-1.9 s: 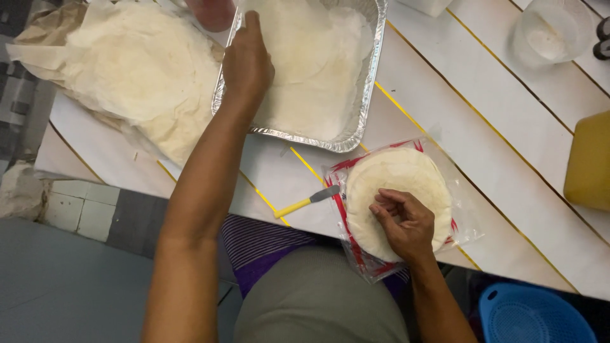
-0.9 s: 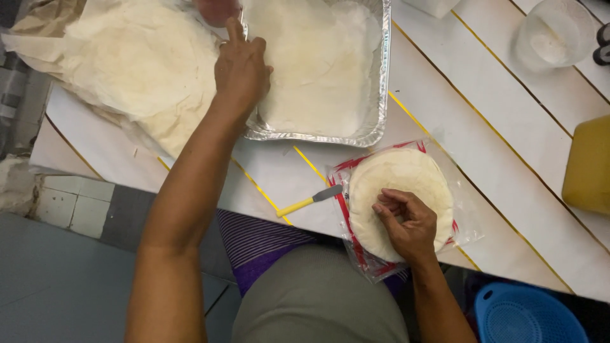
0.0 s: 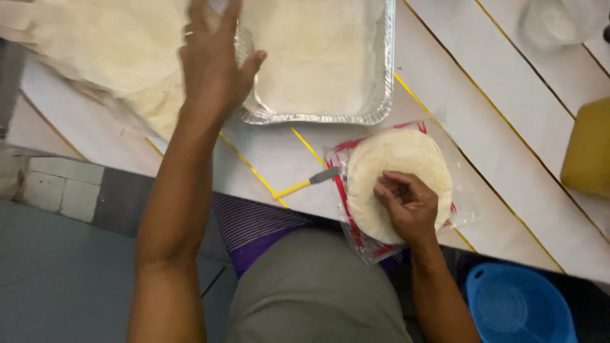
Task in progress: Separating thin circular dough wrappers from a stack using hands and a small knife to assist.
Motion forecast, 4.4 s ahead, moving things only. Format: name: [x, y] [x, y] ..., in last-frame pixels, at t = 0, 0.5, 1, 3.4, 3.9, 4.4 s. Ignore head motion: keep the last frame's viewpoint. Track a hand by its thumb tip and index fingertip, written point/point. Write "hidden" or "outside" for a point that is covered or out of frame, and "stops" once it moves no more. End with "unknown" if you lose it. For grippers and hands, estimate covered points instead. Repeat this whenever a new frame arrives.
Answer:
pink and white mug: hidden hidden hidden outside [166, 123] [196, 189]
white plastic spoon: hidden hidden hidden outside [179, 105] [217, 182]
left hand: [262, 55]/outside [316, 189]/[309, 160] [298, 190]/[298, 177] outside/[127, 26] [142, 131]/[144, 145] [162, 206]/[151, 210]
right hand: [378, 188]/[386, 174] [364, 241]/[377, 213] [367, 241]/[377, 222] unknown

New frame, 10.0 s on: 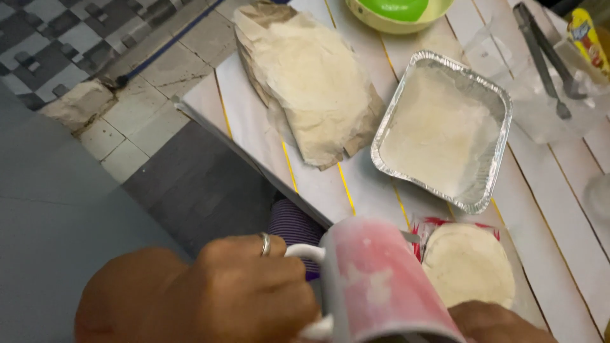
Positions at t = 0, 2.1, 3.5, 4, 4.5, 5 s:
thin round dough wrapper: [468, 270] [468, 270] [468, 270] [468, 270] [470, 274] [477, 281]
left hand: [308, 327]/[282, 320] [417, 98]/[414, 95] [426, 291]/[430, 273] [431, 278]/[429, 254] [437, 272]/[432, 249] [459, 275]/[453, 268]

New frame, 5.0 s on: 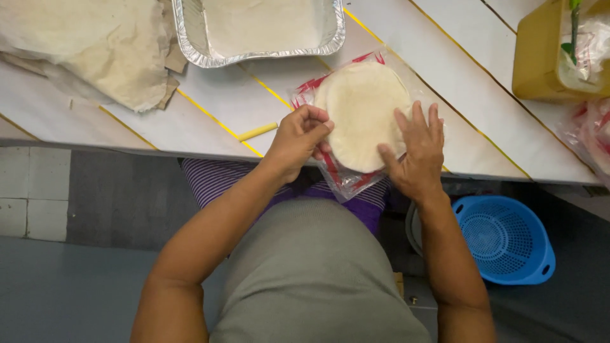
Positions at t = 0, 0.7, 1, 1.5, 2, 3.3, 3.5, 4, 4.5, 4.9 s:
thin round dough wrapper: [370, 116] [372, 108] [375, 109] [377, 107] [392, 102] [385, 100] [382, 99] [379, 96] [379, 97] [381, 101]
left hand: [332, 124]/[329, 120] [374, 131]/[363, 104] [394, 131]/[376, 102] [392, 119]/[375, 93] [379, 112]/[363, 89] [378, 140]/[339, 87] [372, 138]/[337, 90] [353, 131]/[331, 90] [350, 132]/[331, 94] [353, 139]/[341, 98]
right hand: [377, 145]/[396, 112] [374, 146]/[378, 130] [394, 137]/[389, 134] [399, 139]/[391, 140] [372, 160]/[384, 140] [386, 133]/[386, 134] [378, 130]/[380, 131] [361, 132]/[368, 129] [377, 128]/[377, 128] [364, 141]/[368, 129]

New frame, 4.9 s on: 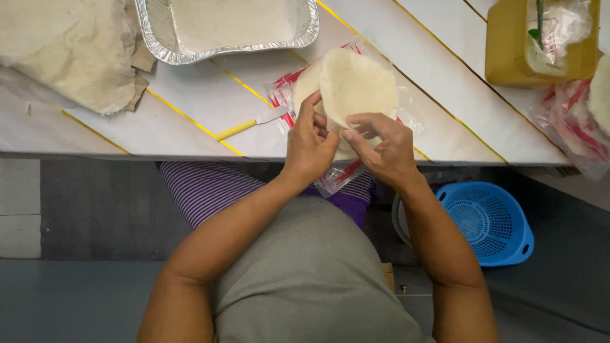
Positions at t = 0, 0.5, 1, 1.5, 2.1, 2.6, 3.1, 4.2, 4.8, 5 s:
left hand: [333, 132]/[319, 90] [335, 134]/[322, 92] [330, 136]/[321, 94] [332, 135]/[321, 95] [333, 134]/[321, 96] [330, 136]/[317, 96] [327, 133]/[308, 99] [324, 130]/[316, 131] [323, 130]/[322, 130] [322, 132]/[322, 131]
right hand: [343, 133]/[347, 120] [340, 127]/[343, 116] [340, 126]/[344, 115] [336, 127]/[342, 116] [334, 128]/[335, 124] [339, 122]/[348, 116] [326, 121]/[334, 109] [325, 117]/[329, 106] stops

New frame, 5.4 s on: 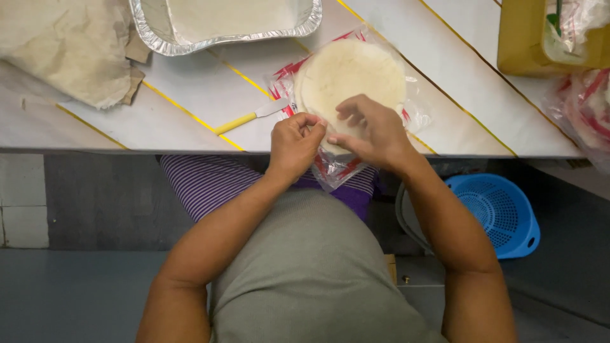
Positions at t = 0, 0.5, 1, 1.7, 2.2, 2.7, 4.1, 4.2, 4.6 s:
left hand: [321, 126]/[321, 125] [321, 127]/[320, 127] [326, 145]/[319, 129] [338, 163]/[337, 145] [338, 162]/[336, 146] [337, 164]/[337, 142] [346, 168]/[346, 133] [345, 168]/[344, 133] [343, 168]/[342, 137]
right hand: [333, 140]/[340, 110] [345, 123]/[344, 116] [350, 124]/[351, 113] [339, 127]/[343, 122] [341, 123]/[340, 123] [347, 117]/[343, 115] [357, 127]/[360, 115] [341, 130]/[347, 117] [342, 118]/[348, 113]

